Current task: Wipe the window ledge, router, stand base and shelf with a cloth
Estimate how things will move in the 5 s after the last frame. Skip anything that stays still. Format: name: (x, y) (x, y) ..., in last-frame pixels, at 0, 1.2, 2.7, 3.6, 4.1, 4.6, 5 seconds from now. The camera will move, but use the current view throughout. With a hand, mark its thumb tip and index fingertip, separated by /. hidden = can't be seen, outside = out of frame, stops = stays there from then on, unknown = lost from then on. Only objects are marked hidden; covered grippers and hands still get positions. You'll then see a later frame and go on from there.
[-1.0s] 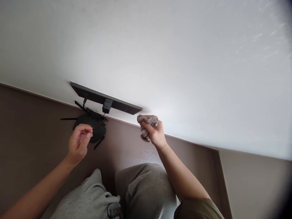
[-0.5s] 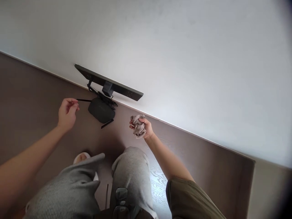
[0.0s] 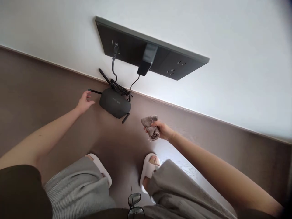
grey-beige cleaning cloth: (151, 128) (105, 118) (108, 115) (114, 120) (130, 106) (126, 119) (130, 105)
left hand: (94, 102)/(92, 93) (101, 117)/(103, 118) (102, 119)/(104, 119) (103, 119)/(104, 119) (120, 125)/(122, 115) stops
right hand: (150, 124)/(146, 122) (109, 119)/(104, 115) (108, 118)/(103, 114) (113, 121)/(107, 119) (130, 109)/(130, 101) (126, 126)/(129, 116) (130, 109)/(133, 101)

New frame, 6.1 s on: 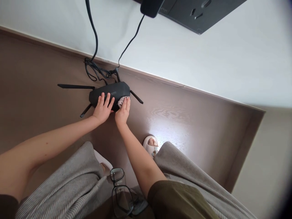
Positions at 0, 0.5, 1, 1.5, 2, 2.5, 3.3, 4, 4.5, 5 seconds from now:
grey-beige cleaning cloth: (123, 102) (118, 121) (119, 119) (116, 119) (119, 119) (121, 97) (112, 89) (94, 98) (120, 94) (114, 113)
left hand: (113, 110)/(114, 99) (108, 109)/(112, 103) (112, 119)/(108, 117) (113, 120)/(110, 112) (115, 125)/(107, 124) (102, 120)/(106, 110) (97, 124)/(103, 111) (99, 123)/(104, 111) (108, 113)/(110, 97) (102, 107)/(107, 96)
right hand: (122, 109)/(125, 97) (119, 117)/(118, 112) (122, 113)/(120, 113) (122, 123)/(120, 110) (130, 114)/(124, 112) (124, 102)/(122, 92) (112, 97)/(105, 88) (100, 100)/(91, 95) (121, 102)/(119, 89) (106, 116)/(98, 112)

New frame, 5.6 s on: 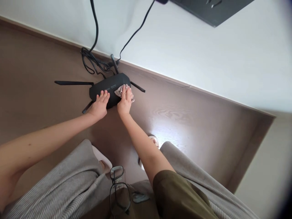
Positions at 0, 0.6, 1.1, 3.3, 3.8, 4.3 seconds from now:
grey-beige cleaning cloth: (122, 92) (131, 101) (137, 79) (130, 71) (125, 68) (135, 76)
left hand: (103, 105)/(110, 93) (109, 107)/(110, 95) (132, 89)/(139, 88) (124, 74)/(125, 76) unknown
right hand: (126, 96)/(126, 83) (135, 103)/(129, 97) (140, 75)/(133, 74) (129, 67)/(121, 67) (134, 69)/(122, 69) (143, 77)/(129, 72)

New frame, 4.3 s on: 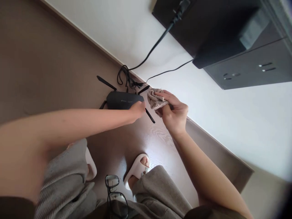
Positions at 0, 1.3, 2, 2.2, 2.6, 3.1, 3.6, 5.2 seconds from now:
grey-beige cleaning cloth: (156, 99) (117, 85) (108, 85) (118, 83) (117, 87) (113, 83) (102, 100) (116, 126)
right hand: (162, 102)/(152, 94) (122, 87)/(117, 81) (108, 79)/(107, 79) (116, 80)/(114, 81) (120, 87)/(117, 85) (111, 80)/(111, 82) (108, 101)/(102, 99) (121, 131)/(113, 130)

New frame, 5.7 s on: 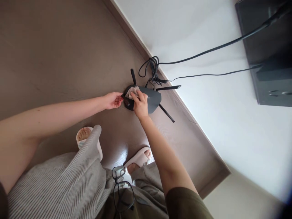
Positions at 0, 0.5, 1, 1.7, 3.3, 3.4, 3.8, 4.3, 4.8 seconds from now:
grey-beige cleaning cloth: (133, 93) (131, 117) (119, 104) (140, 91) (150, 120) (150, 124) (196, 141) (171, 154) (182, 155)
black router with four antennas: (144, 99) (144, 99) (144, 99) (144, 99) (143, 98) (141, 101) (144, 112) (146, 112) (149, 110)
right hand: (136, 100)/(130, 95) (135, 120)/(128, 118) (124, 106)/(123, 101) (143, 99)/(140, 91) (151, 119)/(149, 111) (150, 123)/(146, 116) (196, 136)/(185, 127) (173, 158)/(155, 136) (179, 156)/(173, 145)

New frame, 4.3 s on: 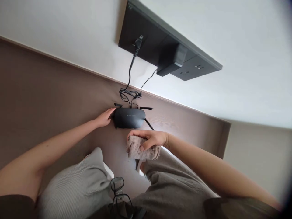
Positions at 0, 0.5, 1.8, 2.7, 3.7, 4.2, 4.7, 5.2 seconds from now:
grey-beige cleaning cloth: (141, 148) (170, 138) (119, 105) (125, 92) (78, 73) (121, 96) (127, 91) (63, 70)
black router with four antennas: (129, 118) (129, 115) (144, 116) stops
left hand: (111, 119)/(115, 109) (123, 106)/(121, 104) (77, 90)/(91, 91) (78, 94)/(91, 92) (58, 97)/(73, 97) (59, 99)/(73, 96) (58, 99)/(72, 97) (32, 91)/(50, 89)
right hand: (141, 150)/(128, 140) (167, 140)/(162, 133) (119, 105)/(121, 101) (122, 94)/(127, 90) (83, 77)/(82, 71) (124, 96)/(126, 94) (123, 91)/(127, 90) (61, 70)/(65, 69)

